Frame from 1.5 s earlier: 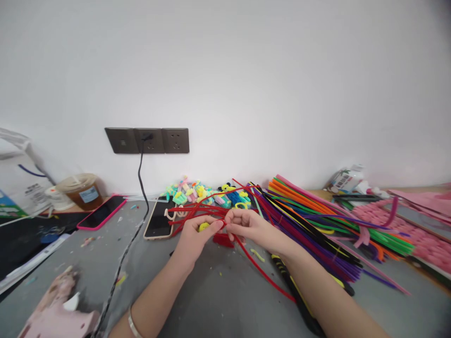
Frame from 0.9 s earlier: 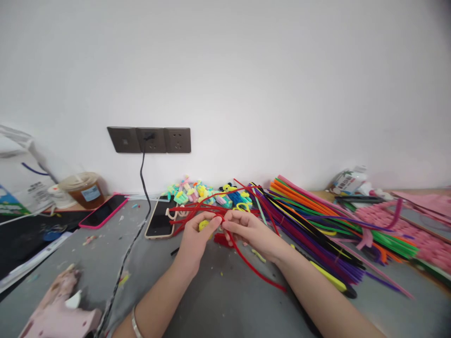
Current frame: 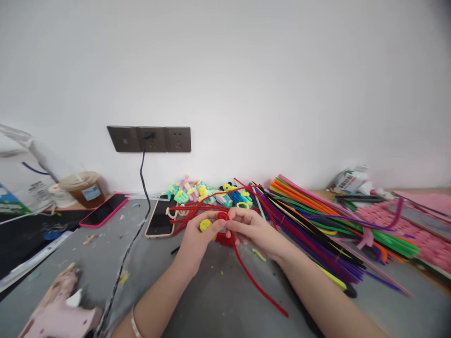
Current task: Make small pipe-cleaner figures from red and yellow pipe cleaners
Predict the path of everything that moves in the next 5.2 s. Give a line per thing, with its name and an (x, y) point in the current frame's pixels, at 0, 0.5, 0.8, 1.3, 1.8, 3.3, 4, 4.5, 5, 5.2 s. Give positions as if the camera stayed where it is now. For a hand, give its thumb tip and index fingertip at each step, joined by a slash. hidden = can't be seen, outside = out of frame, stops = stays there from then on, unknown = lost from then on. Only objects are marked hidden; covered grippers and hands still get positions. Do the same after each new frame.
red pipe cleaner with spiral end: (239, 258) (247, 255) (248, 257) (249, 251) (218, 225) (226, 221) (237, 250) (220, 251) (240, 261) (241, 260)
yellow pipe-cleaner coil: (206, 225) (215, 235) (214, 233) (212, 224) (208, 226) (219, 251) stops
left hand: (226, 219)/(225, 219) (241, 249)/(224, 242) (232, 234)/(223, 232) (216, 223)/(219, 226) (207, 213)/(213, 221) (228, 226)/(223, 233) (224, 219)/(220, 230) (222, 218)/(219, 232) (234, 232)/(225, 242) (231, 228)/(224, 238)
right hand: (223, 221)/(229, 227) (225, 230)/(231, 241) (223, 231)/(233, 243) (223, 231)/(224, 233) (219, 227)/(222, 228) (230, 218)/(227, 219) (223, 229)/(227, 232) (220, 224)/(223, 227) (224, 242)/(238, 244) (222, 235)/(235, 240)

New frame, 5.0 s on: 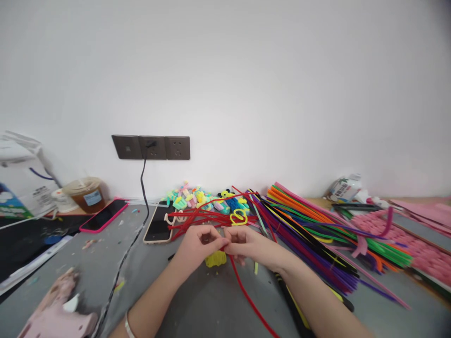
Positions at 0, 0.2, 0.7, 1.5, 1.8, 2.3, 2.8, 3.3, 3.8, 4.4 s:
red pipe cleaner with spiral end: (234, 267) (235, 266) (212, 262) (218, 262) (226, 262) (238, 264) (214, 262) (236, 264) (228, 257) (240, 261)
left hand: (229, 238)/(220, 248) (226, 234)/(220, 244) (215, 221)/(212, 233) (221, 225)/(218, 233) (218, 222)/(215, 236) (226, 235)/(221, 244) (218, 223)/(212, 235) (227, 233)/(223, 239) (219, 223)/(217, 233) (227, 239)/(223, 248)
right hand: (219, 248)/(233, 250) (218, 241)/(230, 246) (211, 233)/(218, 240) (215, 238)/(222, 242) (216, 230)/(222, 235) (218, 241)/(230, 247) (214, 233)/(219, 238) (219, 238)/(231, 244) (215, 230)/(223, 238) (217, 246)/(232, 249)

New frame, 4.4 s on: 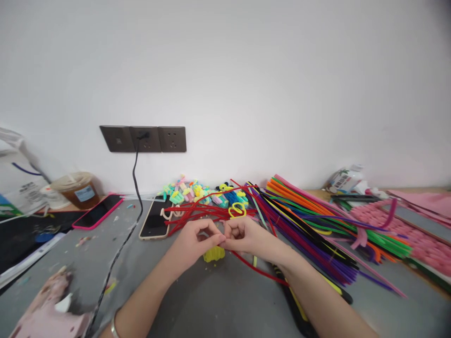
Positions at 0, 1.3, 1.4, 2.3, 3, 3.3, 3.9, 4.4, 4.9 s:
red pipe cleaner with spiral end: (240, 257) (203, 246) (203, 246) (236, 254) (231, 257) (229, 257) (224, 257) (223, 255) (228, 257)
yellow pipe-cleaner coil: (214, 253) (214, 253) (214, 253) (215, 251) (215, 225) (215, 225) (214, 227) (213, 225) (215, 222)
left hand: (226, 235)/(222, 243) (216, 217)/(208, 233) (216, 217)/(209, 231) (224, 250)/(222, 249) (226, 230)/(225, 218) (225, 231)/(227, 216) (225, 227)/(230, 223) (223, 223)/(227, 214) (218, 224)/(225, 209)
right hand: (216, 243)/(232, 245) (214, 227)/(224, 234) (214, 228)/(224, 234) (233, 221)/(240, 223) (228, 228)/(230, 231) (225, 230)/(230, 234) (219, 231)/(225, 238) (217, 230)/(224, 234) (220, 226)/(226, 230)

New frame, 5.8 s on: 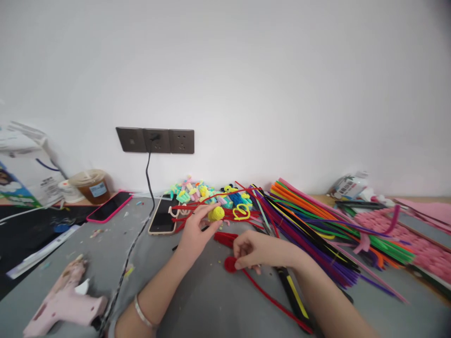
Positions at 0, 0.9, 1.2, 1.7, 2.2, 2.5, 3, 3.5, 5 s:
red pipe cleaner with spiral end: (249, 276) (239, 276) stops
yellow pipe-cleaner coil: (216, 214) (220, 221) (216, 219) (218, 217) (225, 218) (223, 217) (224, 225) stops
pink hot glue gun: (68, 299) (61, 299) (77, 257) (266, 275) (280, 274) (284, 273) (267, 266) (269, 266) (264, 264)
left hand: (220, 220)/(222, 205) (226, 229)/(224, 221) (223, 225)/(217, 217) (223, 223)/(222, 210) (225, 220)/(226, 212) (225, 217)/(227, 215) (227, 229)/(231, 219) stops
right hand: (235, 271)/(240, 266) (66, 337)/(87, 279) (62, 301)/(82, 258) (259, 282)/(241, 269) (272, 279)/(254, 264) (275, 277)/(257, 266) (267, 277)/(243, 270) (268, 276)/(244, 272) (262, 276)/(242, 282)

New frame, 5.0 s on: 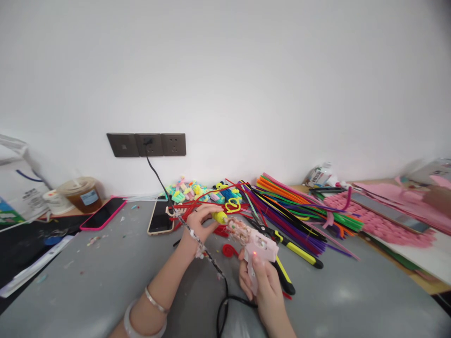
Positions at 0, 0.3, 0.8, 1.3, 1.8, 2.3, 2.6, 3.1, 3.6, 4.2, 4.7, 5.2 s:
right hand: (254, 254)/(238, 263) (255, 252)/(239, 260) (251, 254)/(236, 266) (253, 252)/(238, 263) (252, 254)/(237, 265) (252, 254)/(237, 265) (253, 253)/(250, 280) (252, 254)/(248, 287) (254, 253)/(249, 286) (257, 253)/(249, 280) (255, 252)/(248, 279) (254, 255)/(249, 288)

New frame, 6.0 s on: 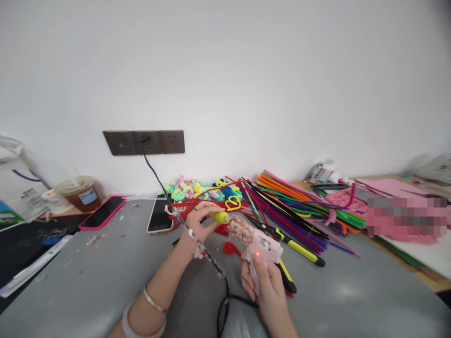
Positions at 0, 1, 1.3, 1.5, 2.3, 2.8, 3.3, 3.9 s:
pink hot glue gun: (259, 244) (260, 243) (260, 243) (263, 245) (262, 241) (278, 241) (170, 252) (64, 263)
right hand: (255, 253)/(250, 285) (258, 253)/(243, 265) (256, 252)/(242, 263) (258, 254)/(250, 277) (259, 250)/(256, 273) (273, 250)/(260, 277) unknown

